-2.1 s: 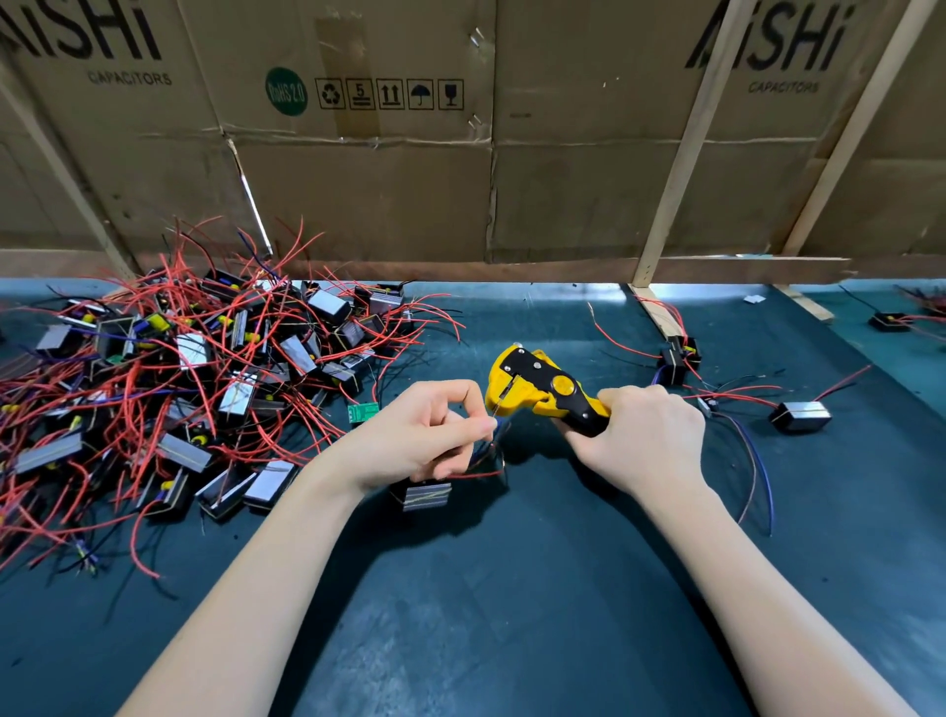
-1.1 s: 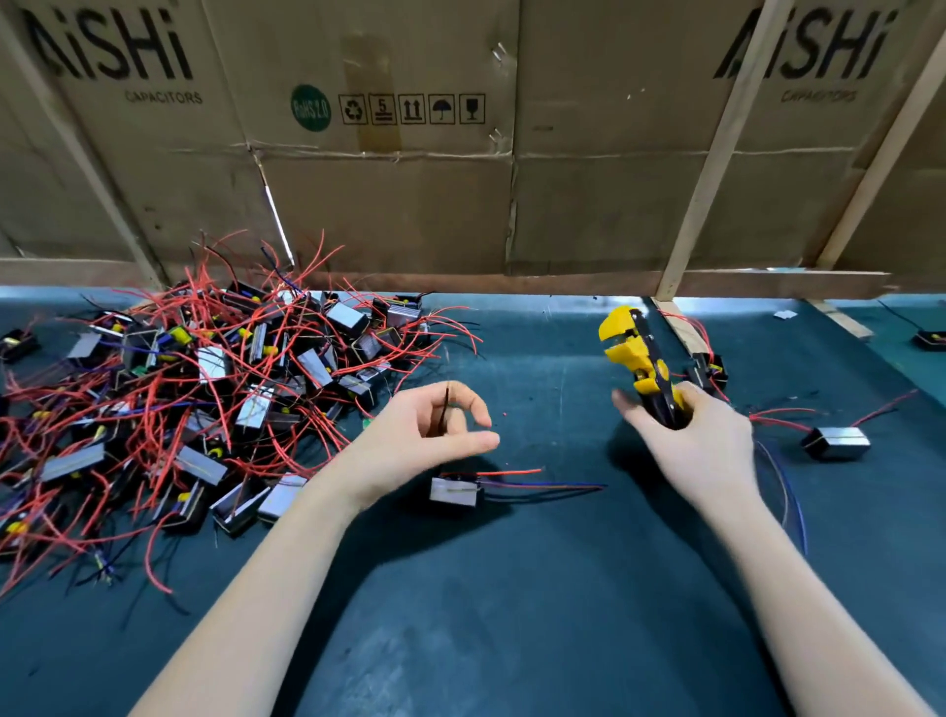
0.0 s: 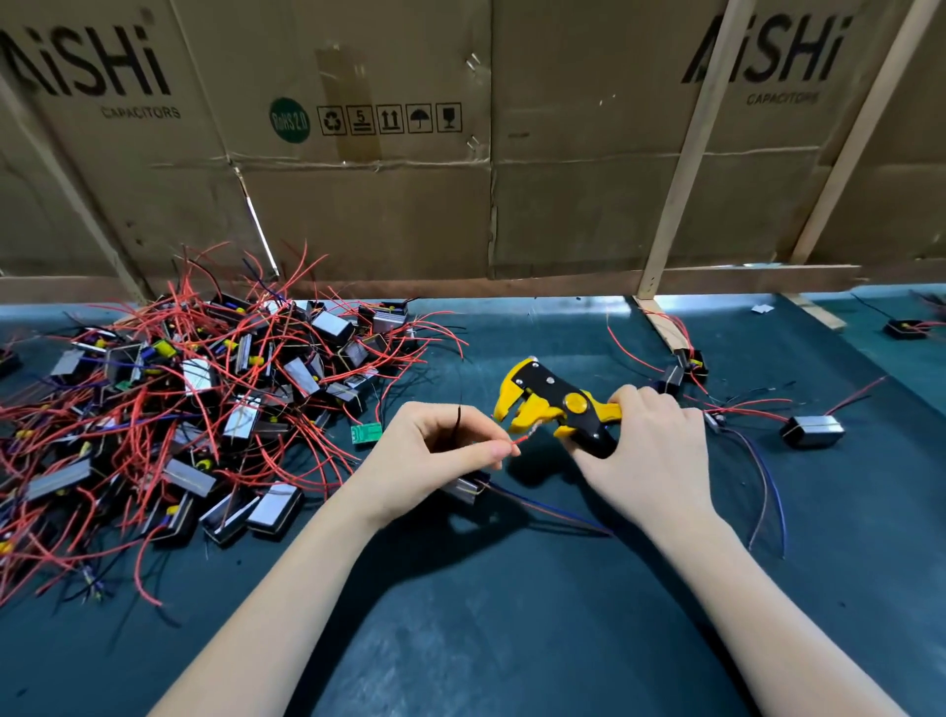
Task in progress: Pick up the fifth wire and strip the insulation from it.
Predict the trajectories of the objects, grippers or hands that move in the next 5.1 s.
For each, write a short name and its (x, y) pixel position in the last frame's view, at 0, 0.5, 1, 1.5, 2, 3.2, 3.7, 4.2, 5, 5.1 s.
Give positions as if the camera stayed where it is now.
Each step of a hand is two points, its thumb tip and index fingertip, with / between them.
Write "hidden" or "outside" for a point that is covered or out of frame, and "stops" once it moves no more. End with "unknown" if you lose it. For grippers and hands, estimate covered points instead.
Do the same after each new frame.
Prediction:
yellow and black wire stripper: (571, 405) (565, 407) (562, 412) stops
silver and black module with red, black and blue wires: (464, 486) (448, 501) (442, 512) (436, 515) (433, 518) (440, 518) (465, 531) (450, 528) (441, 534) (449, 531)
left hand: (503, 447)/(506, 453) (492, 434)/(490, 448) (487, 442)/(482, 458) (490, 448)/(490, 463) (491, 455)/(491, 471) (485, 446)/(485, 462) (488, 448)/(493, 465) (481, 454)/(484, 472) (483, 447)/(483, 477) (484, 446)/(486, 476)
right hand: (566, 434)/(616, 423) (557, 437)/(609, 427) (572, 443)/(618, 435) (574, 452)/(615, 452) (569, 461)/(612, 454) (557, 452)/(605, 443) (561, 454)/(604, 442) (562, 466)/(608, 456) (559, 445)/(605, 456) (559, 441)/(605, 453)

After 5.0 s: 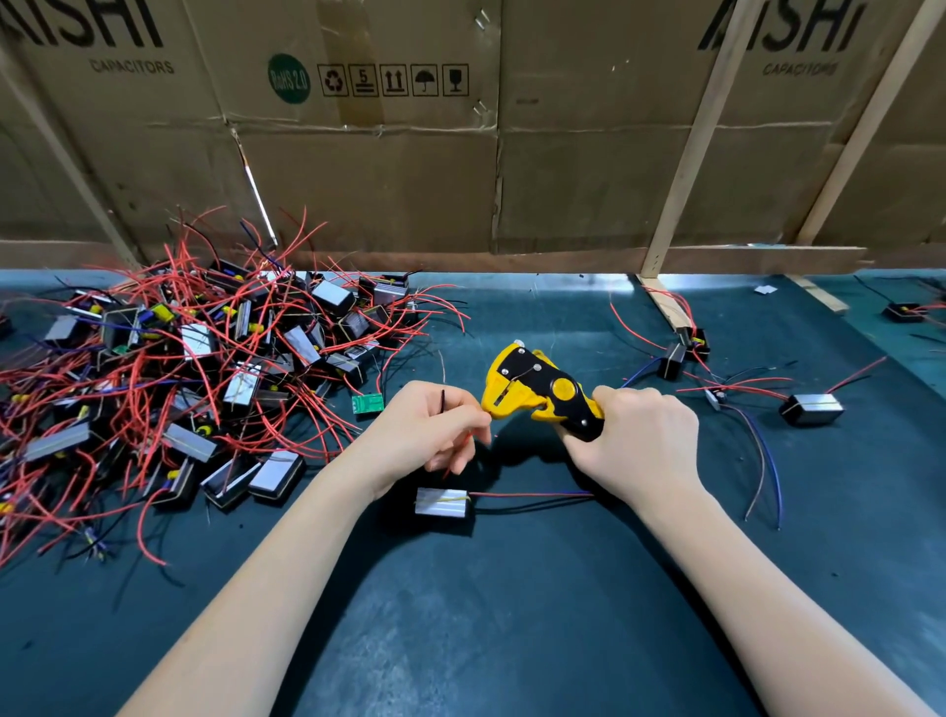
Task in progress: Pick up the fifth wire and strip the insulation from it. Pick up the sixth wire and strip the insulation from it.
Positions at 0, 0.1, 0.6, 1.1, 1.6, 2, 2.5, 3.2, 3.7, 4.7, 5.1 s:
yellow and black wire stripper: (559, 392) (561, 389) (570, 384) (612, 367) (703, 321) (655, 331) (628, 352) (612, 366) (605, 367) (608, 357) (583, 368)
silver and black module with red, black and blue wires: (442, 503) (450, 500) (418, 499) (404, 500) (557, 397) (608, 385) (678, 370) (678, 370) (678, 370) hidden hidden
small green circuit board with wires: (368, 402) (368, 402) (368, 402) (368, 402) (368, 402) (368, 402) (368, 402) (382, 393) (392, 386) (453, 449) hidden
left hand: (485, 418)/(485, 446) (486, 416)/(488, 445) (485, 426)/(471, 451) (479, 432)/(461, 449) (568, 327)/(577, 321) (458, 344)/(467, 315) (360, 326)/(370, 319) (392, 378)/(379, 362) (420, 352)/(439, 342) (506, 381)/(508, 420) (505, 381)/(502, 423)
right hand: (560, 418)/(606, 429) (560, 414)/(605, 426) (562, 405)/(612, 427) (588, 388)/(640, 410) (673, 331)/(716, 377) (600, 358)/(644, 387) (591, 355)/(595, 400) (574, 380)/(616, 411) (571, 385)/(604, 409) (591, 380)/(633, 382) (574, 392)/(627, 387)

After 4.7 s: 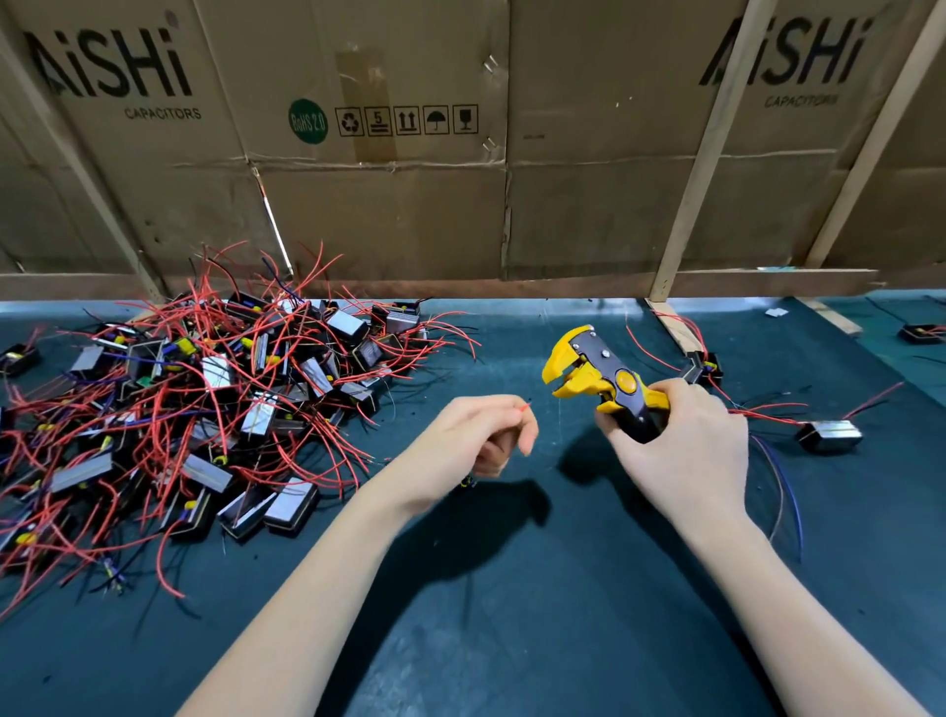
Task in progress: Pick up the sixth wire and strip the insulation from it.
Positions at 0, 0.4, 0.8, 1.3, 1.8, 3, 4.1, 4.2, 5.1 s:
yellow and black wire stripper: (619, 384) (595, 396) (594, 393) (592, 395) (594, 396) (628, 389) (595, 400) stops
small green circuit board with wires: (467, 480) hidden hidden hidden hidden hidden hidden hidden (454, 495)
left hand: (518, 411)/(521, 450) (517, 411)/(515, 453) (520, 409)/(530, 454) (515, 424)/(530, 466) (516, 419)/(535, 463) (528, 496)/(529, 487) (514, 419)/(517, 437) stops
right hand: (602, 408)/(645, 409) (586, 420)/(639, 415) (591, 415)/(649, 417) (593, 422)/(651, 423) (591, 420)/(648, 428) (607, 410)/(663, 426) (591, 428)/(645, 422) (590, 428)/(644, 424) (591, 433)/(639, 437)

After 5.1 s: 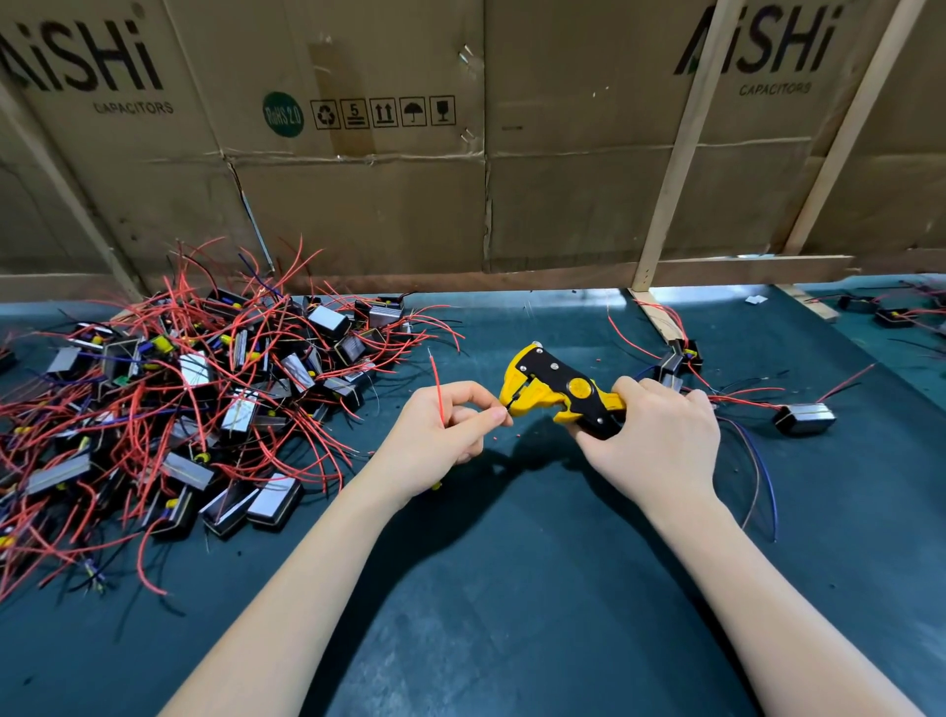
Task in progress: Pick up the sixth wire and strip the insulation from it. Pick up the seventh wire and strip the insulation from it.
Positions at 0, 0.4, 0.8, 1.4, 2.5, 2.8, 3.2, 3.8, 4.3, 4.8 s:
yellow and black wire stripper: (575, 392) (575, 394) (584, 386) (706, 343) (630, 356) (615, 366) (600, 358) stops
small green circuit board with wires: (435, 485) (428, 490) (427, 487) (633, 436) hidden hidden hidden hidden hidden hidden
silver and black module with red wires: (328, 321) (328, 321) (328, 321) (328, 321) (328, 321) (328, 321) (328, 321) (352, 353) (356, 310) (336, 359)
left hand: (497, 408)/(501, 428) (499, 409)/(503, 429) (500, 410)/(503, 429) (557, 458)/(542, 351) (331, 407)/(353, 386) (359, 407)/(370, 396) (359, 384)/(354, 352) (381, 384)/(356, 378) (349, 323)/(327, 300) (341, 338)/(335, 299)
right hand: (573, 422)/(620, 424) (568, 426)/(620, 435) (568, 409)/(625, 432) (671, 341)/(692, 385) (614, 362)/(599, 387) (598, 392)/(568, 385) (597, 374)/(567, 390) (598, 371)/(570, 392) stops

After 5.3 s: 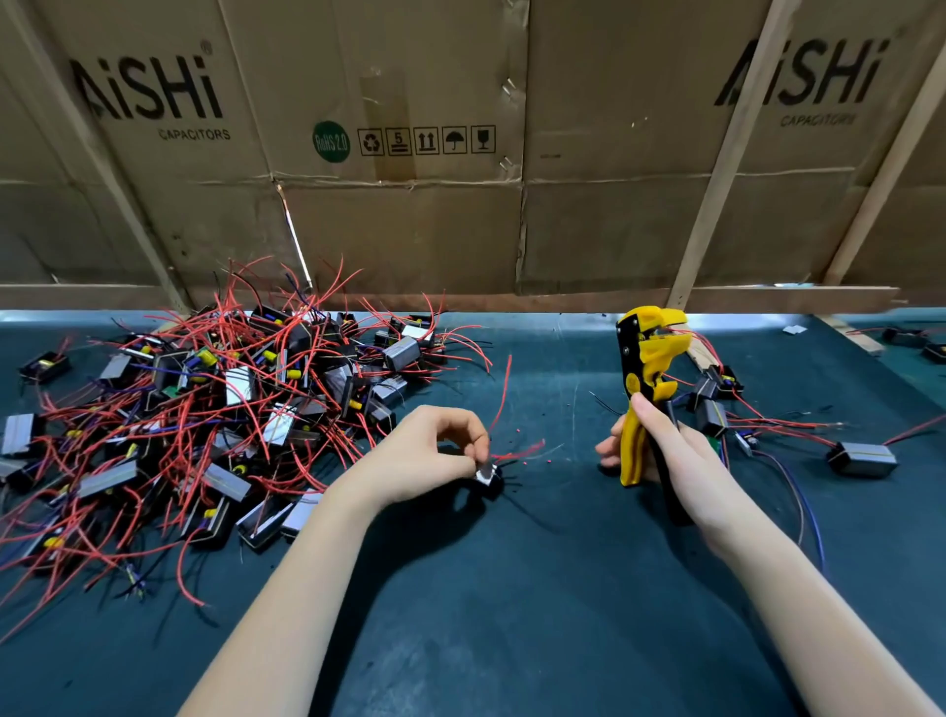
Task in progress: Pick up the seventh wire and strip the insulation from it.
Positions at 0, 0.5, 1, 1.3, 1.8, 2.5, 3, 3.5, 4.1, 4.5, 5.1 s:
yellow and black wire stripper: (643, 386) (642, 386) (643, 386) (641, 392) (636, 404) (589, 430) (584, 437) (625, 416) (625, 416) (622, 418) (609, 426)
silver and black module with red wires: (488, 479) (479, 489) (490, 511) (489, 508) (512, 513) (517, 501) (520, 515) (437, 412) stops
silver and black module with red wires: (380, 415) (380, 415) (380, 415) (380, 415) (380, 415) (380, 415) (380, 415) (371, 400) (360, 381) (504, 459) (525, 495)
left hand: (463, 468)/(477, 466) (490, 467)/(467, 454) (491, 448)/(495, 481) (493, 455)/(490, 452) (525, 486)/(532, 484) (521, 466)/(521, 471) (523, 475)/(514, 486) (373, 398)/(386, 376) (404, 355)/(404, 339) (497, 445)/(503, 444) (512, 473)/(522, 473)
right hand: (635, 403)/(608, 434) (636, 403)/(608, 435) (635, 403)/(608, 435) (621, 416)/(607, 445) (615, 435)/(648, 439) (594, 466)/(636, 438) (595, 470)/(642, 449) (612, 445)/(664, 437) (612, 445)/(658, 441) (608, 450)/(655, 444) (612, 461)/(654, 439)

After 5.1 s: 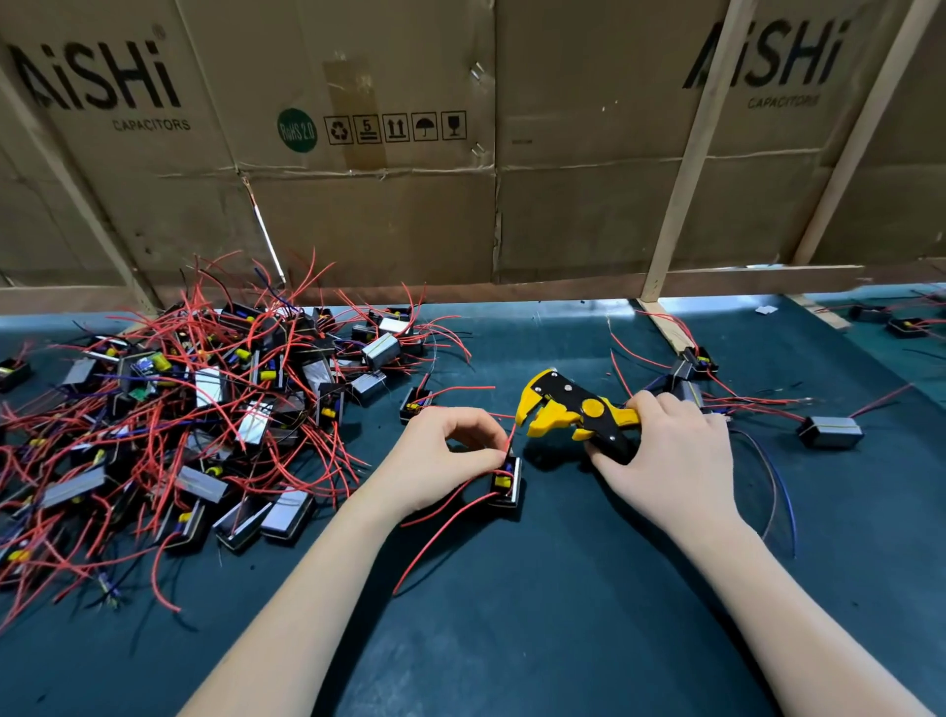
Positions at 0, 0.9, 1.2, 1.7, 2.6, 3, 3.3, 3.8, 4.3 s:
yellow and black wire stripper: (588, 411) (575, 416) (574, 415) (577, 416) (599, 404) (576, 417) (564, 423) (565, 424) (575, 412)
silver and black module with red wires: (506, 482) (506, 495) (506, 493) (505, 485) (498, 494) (500, 497) (500, 498) stops
left hand: (493, 461)/(503, 461) (510, 452)/(509, 464) (508, 449)/(509, 459) (504, 442)/(510, 456) (487, 455)/(490, 448) (508, 470)/(503, 474) (507, 469)/(505, 474) (504, 469)/(502, 474) (499, 471)/(496, 479)
right hand: (592, 445)/(632, 422) (582, 451)/(625, 426) (583, 452)/(627, 430) (577, 453)/(625, 445) (592, 433)/(641, 418) (575, 450)/(623, 426) (570, 453)/(618, 433) (578, 452)/(621, 440) (574, 445)/(625, 443)

